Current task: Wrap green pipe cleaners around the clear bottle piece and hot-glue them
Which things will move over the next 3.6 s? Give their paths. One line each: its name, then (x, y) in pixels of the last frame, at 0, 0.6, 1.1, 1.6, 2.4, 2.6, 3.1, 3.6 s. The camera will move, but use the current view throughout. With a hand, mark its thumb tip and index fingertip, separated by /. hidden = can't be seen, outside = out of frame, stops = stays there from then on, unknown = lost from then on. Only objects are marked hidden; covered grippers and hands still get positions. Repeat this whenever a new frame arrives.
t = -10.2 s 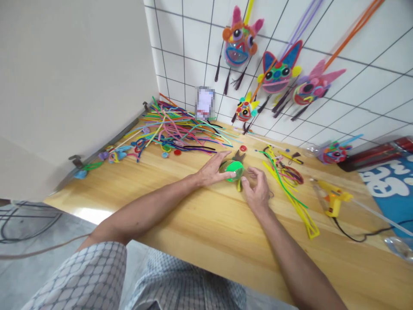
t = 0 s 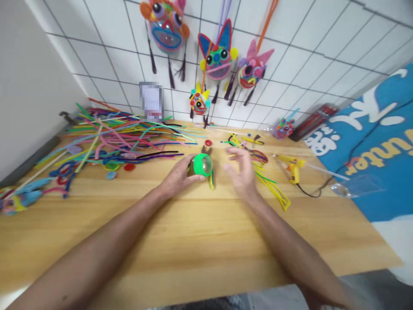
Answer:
right hand: (219, 170)/(223, 152) (210, 178)/(209, 162) stops

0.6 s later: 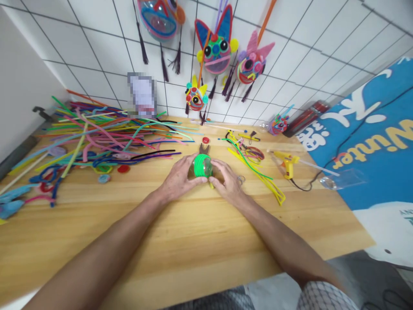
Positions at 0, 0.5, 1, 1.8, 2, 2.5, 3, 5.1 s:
clear bottle piece wrapped in green: (203, 166) (209, 174) (213, 184) (226, 184) (210, 179) (194, 162) (234, 175) (223, 203)
green pipe cleaner: (248, 163) (248, 163) (248, 163) (248, 163) (248, 163) (248, 163) (248, 163) (235, 137)
left hand: (206, 178)/(201, 156) (202, 173)/(199, 158) (202, 174)/(198, 157) (201, 173)/(198, 157) (201, 173)/(199, 157) (202, 176)/(198, 159) (202, 176)/(195, 159) (183, 127)/(180, 146)

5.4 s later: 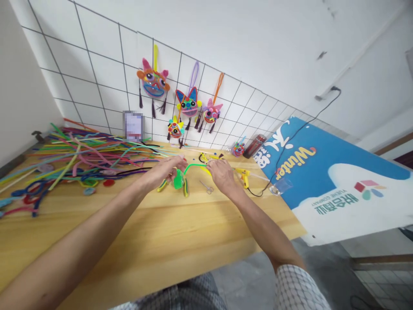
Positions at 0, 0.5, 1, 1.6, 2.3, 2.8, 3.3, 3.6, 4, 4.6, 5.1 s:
green pipe cleaner: (196, 165) (196, 170) (206, 165) (204, 175) (210, 174) (211, 180) (212, 182) (209, 196) (219, 207) (224, 182) (228, 177)
left hand: (187, 157)/(186, 166) (197, 165)/(192, 175) (198, 171)/(192, 178) (203, 183)/(199, 189) (204, 194)/(194, 198) (202, 187)/(197, 187) (199, 182)/(190, 191) (206, 174)/(199, 174) (189, 143)/(183, 144) (221, 210)/(221, 206) (214, 201)/(208, 207)
right hand: (206, 166)/(206, 168) (207, 168)/(206, 171) (215, 164)/(212, 172) (202, 169)/(200, 177) (207, 170)/(205, 177) (209, 175)/(206, 182) (210, 176)/(215, 187) (206, 185)/(206, 195) (217, 200)/(217, 210) (222, 174)/(218, 184) (230, 163)/(225, 174)

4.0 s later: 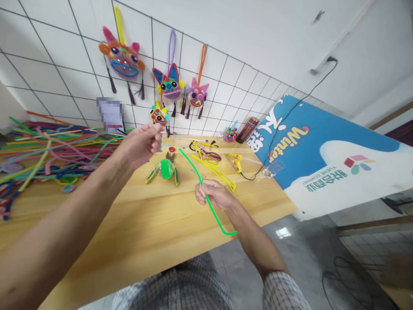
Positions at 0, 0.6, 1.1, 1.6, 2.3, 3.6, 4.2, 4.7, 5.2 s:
green pipe cleaner: (205, 193) (208, 167) (213, 161) (218, 166) (234, 188) (169, 166) (192, 161) (150, 194) (156, 197)
left hand: (166, 127)/(162, 130) (207, 196)/(208, 192) (202, 188)/(197, 194) (183, 169)/(179, 172) unknown
right hand: (203, 186)/(204, 196) (206, 159)/(205, 170) (216, 147)/(212, 159) (218, 154)/(219, 165) (232, 177)/(234, 187) (202, 182)/(201, 189) (198, 188)/(198, 193) (195, 195)/(194, 200) (207, 172)/(206, 160)

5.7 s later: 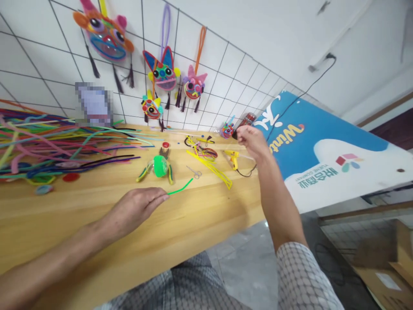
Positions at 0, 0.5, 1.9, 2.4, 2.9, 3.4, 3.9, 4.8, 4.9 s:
green pipe cleaner: (161, 195) (116, 166) (142, 144) stops
left hand: (167, 195)/(167, 202) (138, 156)/(139, 160) unknown
right hand: (235, 132)/(236, 136) (307, 94)/(307, 107) (215, 128)/(213, 134) (204, 146)/(201, 154) (255, 159)/(249, 172) (217, 192)/(212, 199) (213, 210)/(199, 179) (190, 208)/(184, 199) (198, 199)/(191, 196)

